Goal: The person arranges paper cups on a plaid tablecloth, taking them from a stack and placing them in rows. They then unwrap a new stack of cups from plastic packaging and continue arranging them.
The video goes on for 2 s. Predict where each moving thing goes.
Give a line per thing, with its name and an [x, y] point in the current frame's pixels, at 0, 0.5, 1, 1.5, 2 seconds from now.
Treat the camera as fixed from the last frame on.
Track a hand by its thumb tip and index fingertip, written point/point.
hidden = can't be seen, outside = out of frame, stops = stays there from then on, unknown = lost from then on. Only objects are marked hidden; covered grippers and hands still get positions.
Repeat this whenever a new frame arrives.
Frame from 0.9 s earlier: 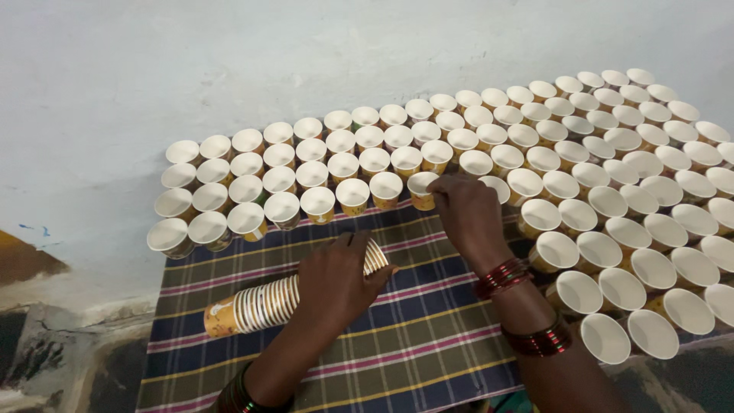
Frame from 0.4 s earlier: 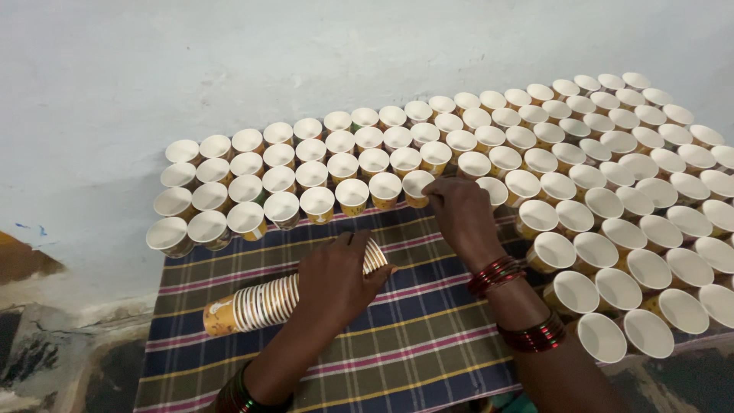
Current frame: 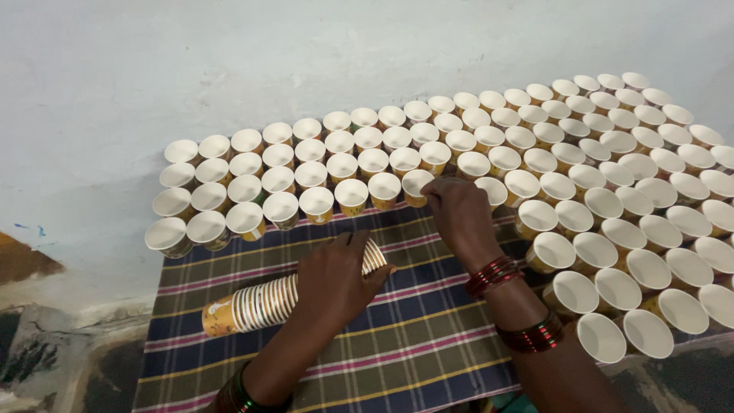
right hand: [428, 196]/[426, 192] [427, 195]/[427, 186] [371, 229]/[369, 225] [369, 226]/[369, 223] [371, 219]/[363, 206]

